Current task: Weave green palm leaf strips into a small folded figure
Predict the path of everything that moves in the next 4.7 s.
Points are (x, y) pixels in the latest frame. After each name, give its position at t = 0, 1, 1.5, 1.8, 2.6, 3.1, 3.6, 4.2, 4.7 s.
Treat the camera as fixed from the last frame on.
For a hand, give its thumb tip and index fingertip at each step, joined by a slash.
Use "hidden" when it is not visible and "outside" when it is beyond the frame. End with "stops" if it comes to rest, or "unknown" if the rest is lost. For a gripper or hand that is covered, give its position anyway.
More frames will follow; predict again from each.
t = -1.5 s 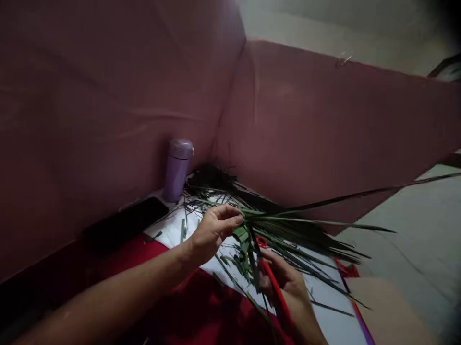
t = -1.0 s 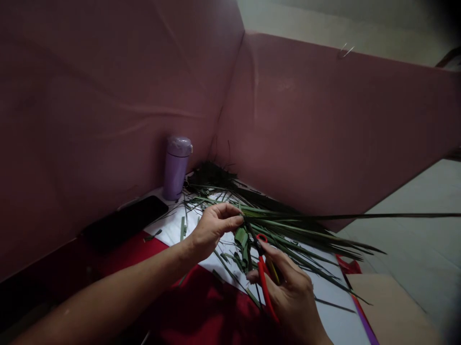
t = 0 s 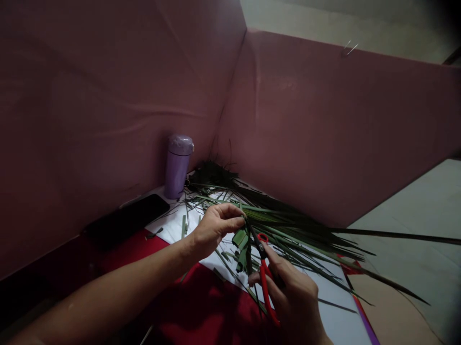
woven palm leaf figure: (243, 238) (243, 239) (243, 236) (244, 236) (248, 254) (266, 247) (262, 241) (263, 237) (264, 236)
scissors with red and yellow handles: (264, 268) (263, 267) (275, 263) (269, 261) (254, 271) stops
left hand: (246, 221)/(243, 216) (248, 222)/(245, 218) (245, 219)/(244, 216) (242, 219)/(244, 215) (253, 233)/(252, 229) (259, 251)/(259, 236) (255, 242)/(250, 237) (257, 241)/(252, 235) (255, 237)/(250, 241)
right hand: (263, 268)/(261, 242) (262, 268)/(259, 245) (267, 262)/(269, 244) (268, 257)/(269, 242) (251, 279)/(250, 261) (266, 268)/(259, 260) (261, 270)/(253, 269) (262, 271)/(253, 269) (265, 269)/(257, 270)

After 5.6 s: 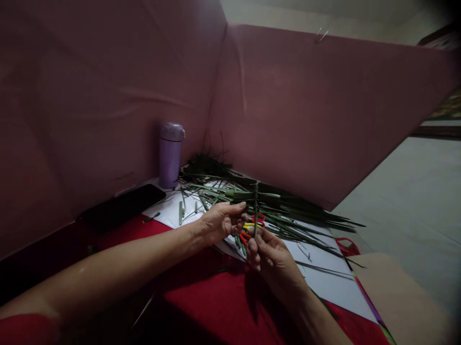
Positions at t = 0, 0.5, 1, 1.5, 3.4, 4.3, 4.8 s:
woven palm leaf figure: (256, 200) (253, 208) (257, 220) (257, 218) (279, 262) (252, 246) (251, 245)
left hand: (246, 205)/(245, 210) (246, 207)/(239, 211) (251, 217)/(244, 218) (252, 214)/(253, 214) (270, 264)/(281, 264) (259, 237)/(258, 237) (256, 237)/(256, 235)
right hand: (257, 235)/(252, 234) (283, 221)/(265, 218) (268, 228)/(263, 233) (264, 232)/(259, 228) unknown

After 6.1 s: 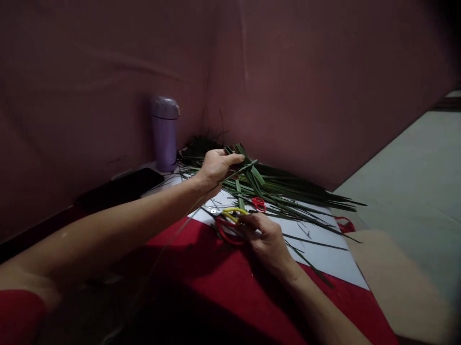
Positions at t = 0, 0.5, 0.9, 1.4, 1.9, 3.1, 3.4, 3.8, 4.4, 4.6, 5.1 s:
woven palm leaf figure: (246, 168) (245, 191) (244, 191) (247, 197) (248, 210) (253, 215) stops
scissors with red and yellow handles: (226, 219) (226, 229) stops
left hand: (245, 159)/(242, 160) (246, 181)/(243, 182) (244, 181)/(241, 182) (250, 188)/(249, 189) (253, 199)/(250, 202) (254, 206)/(254, 207) stops
right hand: (246, 227)/(237, 220) (270, 213)/(266, 214) (264, 221)/(259, 222) (269, 208)/(268, 207) (273, 206)/(274, 208) (267, 210)/(268, 209) (266, 210)/(267, 209) (264, 214)/(265, 214) (262, 221)/(259, 222) (263, 220)/(261, 220) (262, 217)/(260, 217)

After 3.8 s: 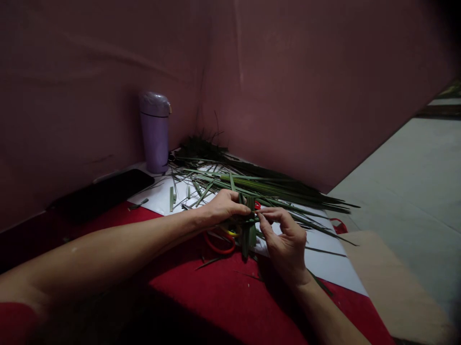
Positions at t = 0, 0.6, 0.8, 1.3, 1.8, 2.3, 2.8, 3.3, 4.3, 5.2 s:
right hand: (261, 218)/(261, 219) (259, 226)/(255, 227) (259, 225)/(257, 226) (259, 221)/(257, 222) (257, 225)/(252, 224) (256, 223)/(253, 224) (258, 221)/(255, 223) (256, 220)/(254, 222) (262, 214)/(261, 214) (263, 214)/(262, 219)

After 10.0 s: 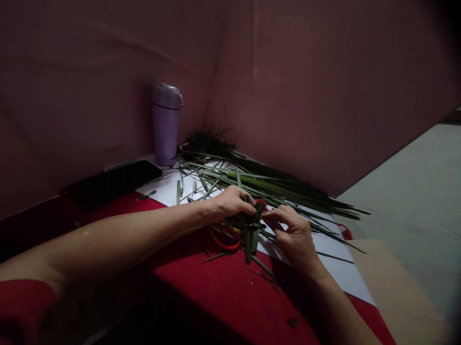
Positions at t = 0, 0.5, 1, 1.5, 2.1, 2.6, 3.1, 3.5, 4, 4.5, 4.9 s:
woven palm leaf figure: (251, 226) (250, 226) (251, 221) (259, 229) (258, 228) (257, 224) (256, 225) (256, 224) (257, 225) (262, 228) (265, 231)
left hand: (257, 213)/(256, 210) (257, 213)/(257, 209) (258, 208)/(256, 204) (260, 210)/(261, 211) (266, 211)/(264, 213) (261, 206)/(262, 208) (260, 209)/(264, 212) (260, 208)/(263, 210) (262, 208)/(263, 209) (264, 212)/(268, 214) (266, 214)/(273, 215)
right hand: (269, 219)/(262, 220) (268, 219)/(263, 220) (278, 214)/(274, 215) (264, 216)/(267, 216) (269, 221)/(269, 206) (275, 221)/(277, 213) (271, 229)/(269, 221) (271, 232)/(265, 225) (271, 231)/(265, 225) (273, 226)/(271, 216) (274, 217)/(275, 212)

